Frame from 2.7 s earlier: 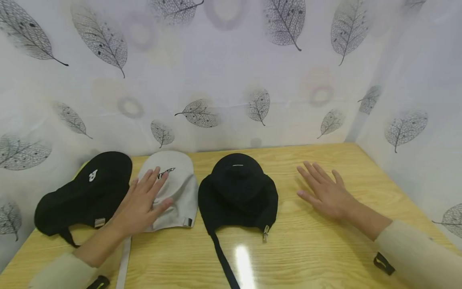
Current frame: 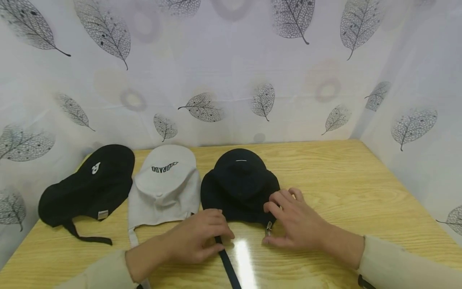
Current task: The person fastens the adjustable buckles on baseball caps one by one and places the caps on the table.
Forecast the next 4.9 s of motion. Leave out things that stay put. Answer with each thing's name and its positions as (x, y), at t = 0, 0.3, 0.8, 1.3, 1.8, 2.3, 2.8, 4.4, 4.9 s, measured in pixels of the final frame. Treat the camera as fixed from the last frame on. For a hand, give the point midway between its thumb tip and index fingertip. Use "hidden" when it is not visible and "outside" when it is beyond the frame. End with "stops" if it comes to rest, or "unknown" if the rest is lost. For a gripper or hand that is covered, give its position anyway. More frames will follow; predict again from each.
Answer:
black baseball cap with small white text: (240, 186) (241, 185) (241, 185) (242, 182) (242, 182) (241, 183) (240, 180) hidden (235, 176)
left hand: (228, 244) (221, 253) (222, 256) (229, 246) (228, 237) (229, 231) (231, 216) unknown
right hand: (265, 227) (266, 228) (267, 227) (268, 216) (270, 211) (266, 215) (259, 205) unknown

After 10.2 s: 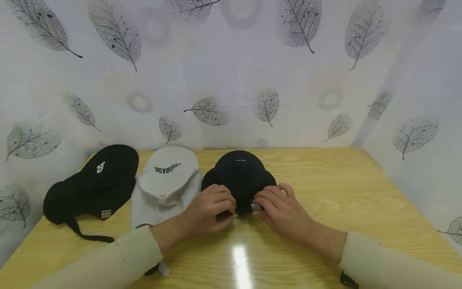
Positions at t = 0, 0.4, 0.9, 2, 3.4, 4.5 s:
right hand: (253, 207) (253, 209) (251, 215) (253, 213) (247, 212) (246, 214)

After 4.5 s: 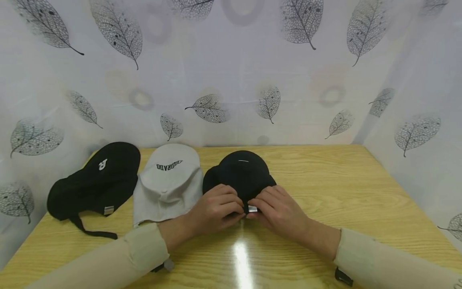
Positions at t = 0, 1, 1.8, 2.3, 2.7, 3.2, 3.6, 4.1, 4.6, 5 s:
right hand: (248, 210) (250, 204) (248, 206) (254, 204) (256, 204) stops

